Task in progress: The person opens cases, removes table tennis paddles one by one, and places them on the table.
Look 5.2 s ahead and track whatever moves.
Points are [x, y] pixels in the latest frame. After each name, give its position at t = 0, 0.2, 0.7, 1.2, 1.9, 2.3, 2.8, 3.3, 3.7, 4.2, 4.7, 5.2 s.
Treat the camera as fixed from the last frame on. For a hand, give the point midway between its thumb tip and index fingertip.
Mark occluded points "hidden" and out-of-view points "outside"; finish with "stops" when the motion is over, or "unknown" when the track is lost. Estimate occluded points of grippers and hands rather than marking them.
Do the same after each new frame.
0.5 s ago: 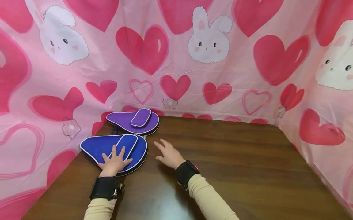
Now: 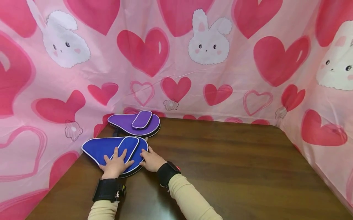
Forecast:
blue paddle case: [117, 154] [117, 154] [118, 155] [133, 159] [155, 158] [172, 157] [186, 150] [191, 147] stops
left hand: [126, 156] [126, 157] [129, 158] [145, 163] [169, 164] [184, 165] [190, 162] [188, 159] [185, 158] [186, 157] unknown
right hand: [137, 161] [136, 161] [138, 161] [154, 165] [176, 168] [190, 169] [192, 169] [186, 165] [182, 163] [201, 158] [211, 168] [213, 170]

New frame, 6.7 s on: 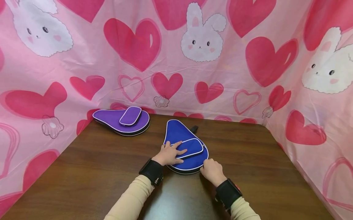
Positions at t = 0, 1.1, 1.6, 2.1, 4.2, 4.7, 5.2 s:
left hand: [183, 158] [188, 165] unknown
right hand: [202, 172] [213, 159] [212, 166] [203, 175] [215, 157] [214, 168] [200, 178]

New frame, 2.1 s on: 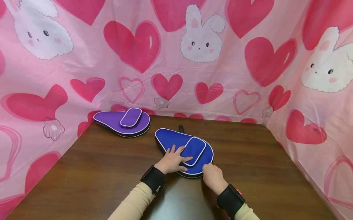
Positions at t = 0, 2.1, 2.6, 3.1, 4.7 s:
left hand: [188, 165] [175, 159] [175, 159] [175, 159] [178, 163]
right hand: [204, 175] [216, 158] [214, 169] [201, 178] [207, 162]

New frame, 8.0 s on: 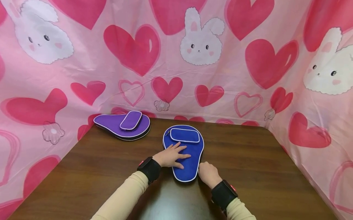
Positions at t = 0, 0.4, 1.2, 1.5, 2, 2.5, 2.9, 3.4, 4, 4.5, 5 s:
blue paddle case: [184, 151] [181, 151] [176, 152] [176, 151] [173, 153] stops
left hand: [185, 163] [188, 162] [188, 163] [187, 162] [188, 160] [187, 163] [188, 159] [187, 159] [189, 157] [190, 162] [192, 164]
right hand: [199, 172] [203, 164] [204, 158] [207, 162] [210, 166] [210, 172] [207, 175] [201, 174] [199, 174] [188, 150] [186, 150]

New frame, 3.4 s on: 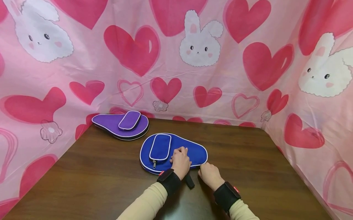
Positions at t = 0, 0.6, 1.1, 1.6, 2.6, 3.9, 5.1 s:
blue paddle case: [170, 154] [170, 154] [171, 154] [172, 153] [184, 149] [188, 149] [178, 152]
left hand: [185, 159] [187, 157] [188, 162] [190, 163] [186, 162] [189, 171] [153, 131]
right hand: [199, 173] [197, 174] [187, 150] [184, 150] [190, 156] [201, 154] [159, 173]

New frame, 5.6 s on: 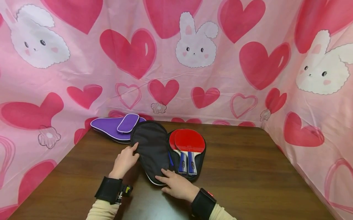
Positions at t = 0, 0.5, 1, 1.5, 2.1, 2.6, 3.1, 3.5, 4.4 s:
red table tennis paddle: [190, 145] [190, 145] [190, 145] [190, 145] [189, 145] [189, 145] [191, 141] [213, 136] [246, 144]
left hand: [133, 149] [130, 159] [131, 159] [157, 162] [175, 181] [175, 181] [175, 185] stops
right hand: [155, 187] [155, 191] [155, 190] [175, 162] [185, 158] [186, 158] [193, 154] [215, 149] [250, 154]

